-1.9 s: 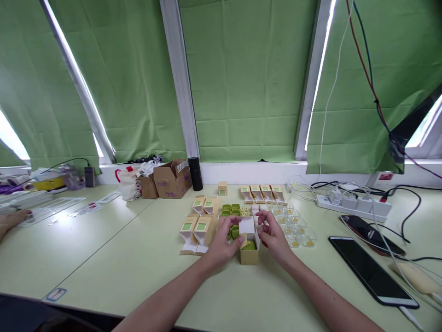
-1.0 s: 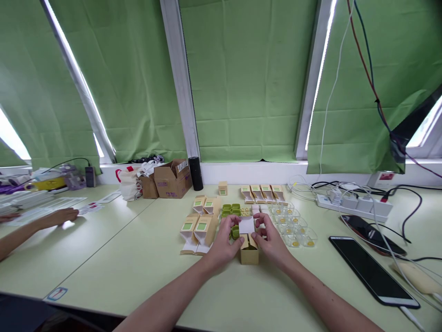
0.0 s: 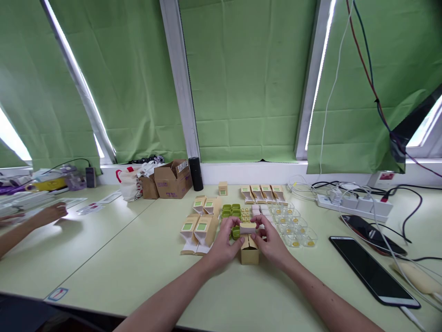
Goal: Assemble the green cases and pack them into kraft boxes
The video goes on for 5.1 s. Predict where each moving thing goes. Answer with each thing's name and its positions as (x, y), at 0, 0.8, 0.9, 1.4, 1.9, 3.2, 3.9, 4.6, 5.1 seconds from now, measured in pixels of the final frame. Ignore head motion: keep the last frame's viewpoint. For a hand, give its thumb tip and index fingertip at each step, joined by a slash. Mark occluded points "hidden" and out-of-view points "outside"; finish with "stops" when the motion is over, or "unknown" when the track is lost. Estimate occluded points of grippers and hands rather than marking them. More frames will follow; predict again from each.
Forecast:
left hand: (244, 238)/(241, 225) (245, 237)/(245, 234) (245, 237)/(244, 234) (245, 244)/(243, 241) (244, 247)/(243, 245) (240, 240)/(243, 240) (235, 237)/(240, 234) (245, 245)/(248, 228) (247, 249)/(255, 232)
right hand: (251, 235)/(251, 224) (256, 234)/(255, 235) (256, 235)/(255, 236) (255, 243)/(257, 243) (257, 249)/(258, 248) (258, 253)/(254, 243) (262, 246)/(252, 234) (270, 237)/(260, 228) (269, 235)/(259, 223)

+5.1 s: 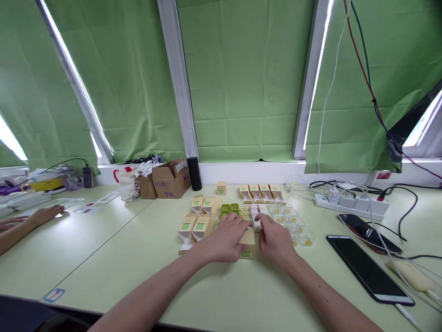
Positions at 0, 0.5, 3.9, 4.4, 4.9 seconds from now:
small kraft box: (247, 243) (233, 189) (222, 191) stops
left hand: (244, 249)/(253, 232) (230, 191)/(235, 179) (219, 196)/(218, 188) (233, 225)/(236, 225) (233, 237)/(236, 235)
right hand: (267, 235)/(257, 223) (264, 231)/(257, 220) (259, 233)/(255, 228) (258, 234)/(255, 234) (257, 239)/(254, 239)

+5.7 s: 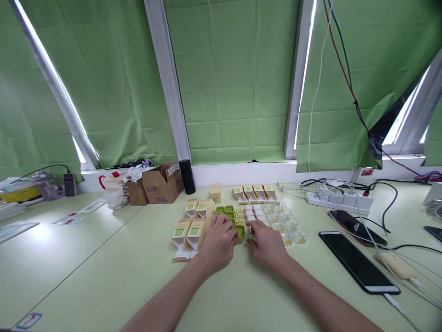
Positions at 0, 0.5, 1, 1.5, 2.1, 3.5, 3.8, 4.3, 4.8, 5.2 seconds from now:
green case half: (239, 232) (242, 230) (243, 223) (243, 223) (242, 222) (244, 222) (243, 222) (243, 226) (233, 219) (233, 218)
green case half: hidden hidden (231, 225) (231, 225) (230, 225) (227, 229) (228, 229) (231, 224) (222, 224) (221, 224)
left hand: (235, 236)/(237, 241) (238, 236)/(241, 238) (235, 232)/(236, 218) (235, 229)/(239, 217) (237, 230)/(237, 218) (234, 225)/(235, 236) (235, 228)/(238, 231) (235, 233)/(248, 221) (232, 227)/(229, 212) (234, 226)/(228, 211)
right hand: (252, 240)/(247, 227) (248, 238)/(246, 226) (250, 231)/(247, 218) (247, 230)/(245, 218) (251, 231)/(248, 216) (246, 230)/(245, 216) (246, 229)/(245, 217) (244, 229)/(242, 218) (252, 232)/(242, 230) (250, 241)/(241, 234)

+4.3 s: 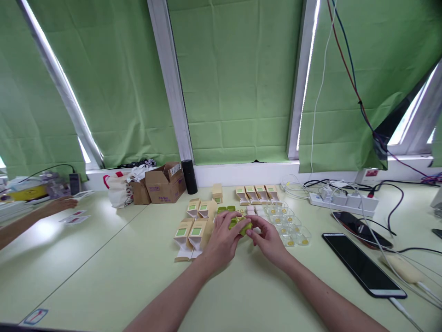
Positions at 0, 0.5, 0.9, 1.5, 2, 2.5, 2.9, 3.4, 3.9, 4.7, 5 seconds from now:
green case half: (245, 226) (236, 219) (235, 218) (236, 219) (235, 218) (236, 220) (238, 222) (238, 222) (242, 225) (244, 230) (244, 230)
green case half: (233, 224) (225, 224) (223, 224) (225, 224) (224, 223) (225, 224) (227, 225) (228, 225) (232, 226) (234, 229) (235, 229)
small cream plastic ring: hidden hidden hidden hidden (247, 231) (249, 223) (256, 219) (251, 220) (249, 224) (248, 229) hidden
left hand: (237, 234)/(251, 222) (234, 227)/(231, 212) (236, 227)/(231, 211) (236, 227)/(232, 213) (233, 226)/(231, 212) (235, 228)/(234, 213) (236, 230)/(236, 215) (237, 230)/(237, 216) (239, 233)/(240, 218) (243, 236)/(244, 221) (244, 238)/(245, 222)
right hand: (246, 229)/(244, 218) (254, 233)/(245, 231) (252, 242)/(243, 235) (251, 240)/(242, 236) (256, 230)/(250, 232) (252, 223)/(248, 221) (258, 215)/(258, 223) (253, 221)/(253, 218) (250, 226)/(248, 222) (252, 229)/(246, 229) (252, 230)/(247, 232)

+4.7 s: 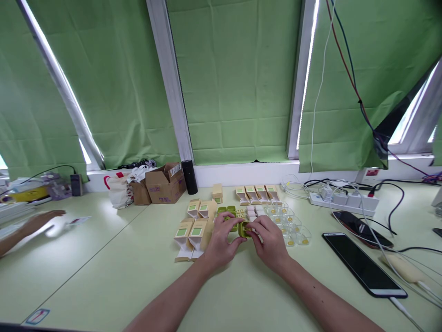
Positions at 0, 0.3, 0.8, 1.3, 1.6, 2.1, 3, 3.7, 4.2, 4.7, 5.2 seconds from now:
left hand: (243, 236)/(244, 221) (244, 237)/(245, 222) (245, 237)/(245, 223) (245, 238)/(246, 223) (246, 239)/(246, 223) (245, 239)/(247, 224) (237, 226)/(238, 225) (238, 227)/(239, 231) stops
right hand: (252, 229)/(246, 229) (252, 229)/(247, 232) (252, 229)/(247, 234) (251, 230)/(248, 235) (251, 230)/(247, 235) (251, 231)/(245, 233) (254, 231)/(248, 216) (251, 233)/(245, 220) stops

